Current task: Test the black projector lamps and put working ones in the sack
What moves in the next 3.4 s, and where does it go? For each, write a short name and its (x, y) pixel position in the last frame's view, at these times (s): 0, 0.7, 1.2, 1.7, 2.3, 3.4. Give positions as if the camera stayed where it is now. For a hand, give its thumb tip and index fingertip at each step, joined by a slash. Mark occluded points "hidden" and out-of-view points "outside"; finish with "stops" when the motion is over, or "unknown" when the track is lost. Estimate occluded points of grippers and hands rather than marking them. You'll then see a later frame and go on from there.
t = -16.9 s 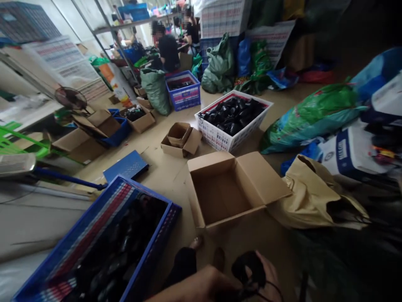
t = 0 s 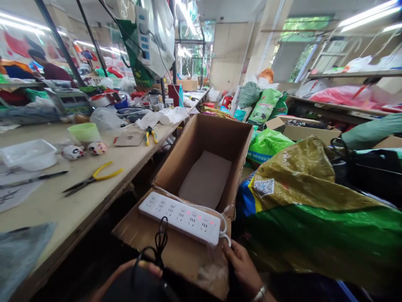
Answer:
black projector lamp with cord: hidden (195, 248) (167, 264) (175, 207) (189, 216) (178, 194)
white power strip: (180, 218) (198, 238) stops
right hand: (225, 243)/(216, 242) (248, 242)/(247, 228) (218, 220)/(218, 227) (223, 230)/(223, 230) (208, 225)/(208, 226) (213, 242)/(211, 245)

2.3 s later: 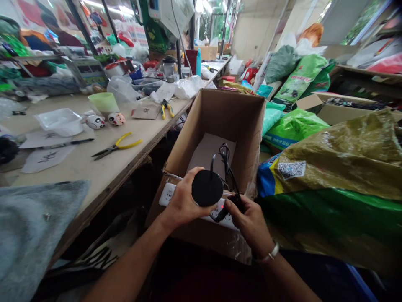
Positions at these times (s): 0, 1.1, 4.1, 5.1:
yellow and green woven sack: (333, 185) (333, 185) (333, 185) outside
black projector lamp with cord: (207, 189) (195, 169) hidden hidden
left hand: (216, 202)/(205, 169) (202, 179)/(196, 153) unknown
right hand: (225, 199)/(224, 201) (227, 215)/(225, 218) outside outside

